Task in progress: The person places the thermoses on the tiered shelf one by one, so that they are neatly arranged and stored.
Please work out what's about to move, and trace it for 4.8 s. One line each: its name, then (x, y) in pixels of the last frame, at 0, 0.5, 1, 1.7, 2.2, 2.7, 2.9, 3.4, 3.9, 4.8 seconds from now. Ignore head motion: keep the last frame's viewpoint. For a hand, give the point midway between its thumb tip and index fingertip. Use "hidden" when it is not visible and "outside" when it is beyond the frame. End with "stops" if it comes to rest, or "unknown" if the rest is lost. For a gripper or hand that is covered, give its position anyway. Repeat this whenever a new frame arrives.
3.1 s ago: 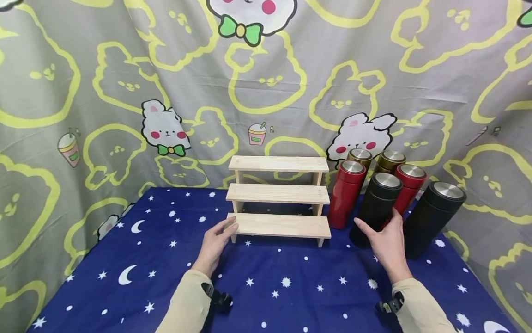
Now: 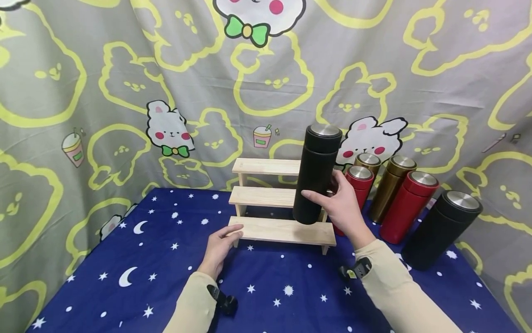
black thermos: (316, 175) (302, 165) (295, 155) (286, 139) (276, 123) (270, 120) (269, 119) (266, 127) stops
right hand: (314, 180) (300, 169) (293, 159) (282, 144) (273, 130) (266, 126) (266, 125) (264, 131) (264, 133) (287, 143)

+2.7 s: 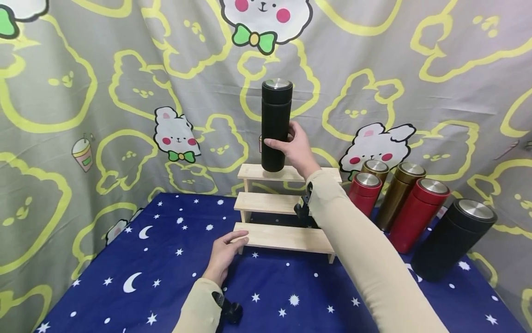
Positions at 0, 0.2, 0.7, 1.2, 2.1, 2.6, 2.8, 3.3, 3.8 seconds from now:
black thermos: (276, 125) (275, 125) (272, 132) stops
right hand: (272, 131) (272, 130) (269, 136) (270, 138) (293, 148) (329, 169) (342, 179) (377, 209) (393, 229)

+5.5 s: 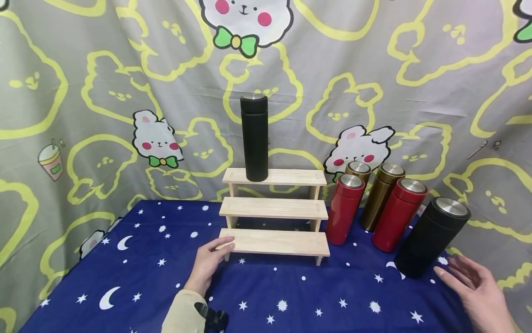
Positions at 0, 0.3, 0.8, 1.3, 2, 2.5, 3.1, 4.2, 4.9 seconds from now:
black thermos: (432, 238) (432, 238) (433, 236) (433, 236) (432, 237) (436, 240) (430, 235) (381, 225) (366, 215)

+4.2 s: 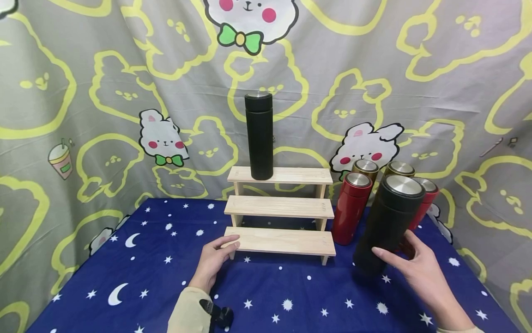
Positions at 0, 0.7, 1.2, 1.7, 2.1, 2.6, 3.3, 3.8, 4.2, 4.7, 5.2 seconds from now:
black thermos: (388, 227) (371, 217) (357, 205) (344, 194) (336, 183) (334, 169) (329, 149) (328, 138) (326, 133) stops
right hand: (384, 235) (367, 227) (355, 216) (343, 206) (335, 194) (332, 182) (328, 162) (328, 150) (327, 143) (323, 143) (328, 140)

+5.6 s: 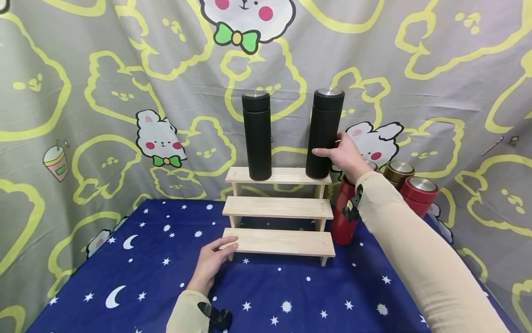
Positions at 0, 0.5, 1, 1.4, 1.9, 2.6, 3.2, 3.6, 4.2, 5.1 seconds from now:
right hand: (325, 141) (324, 144) (333, 140) (344, 144) (363, 157) (382, 188) (381, 206) (372, 212) (361, 213) (354, 213)

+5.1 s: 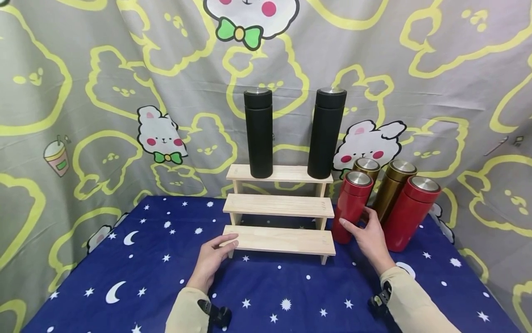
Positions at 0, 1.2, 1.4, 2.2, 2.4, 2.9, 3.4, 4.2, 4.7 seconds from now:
red thermos: (352, 207) (363, 207) (366, 205) (374, 202) (374, 199) (371, 194) (362, 189) (339, 185) (325, 183)
right hand: (355, 212) (365, 210) (368, 210) (376, 207) (375, 204) (373, 200) (362, 196) (339, 192) (326, 189)

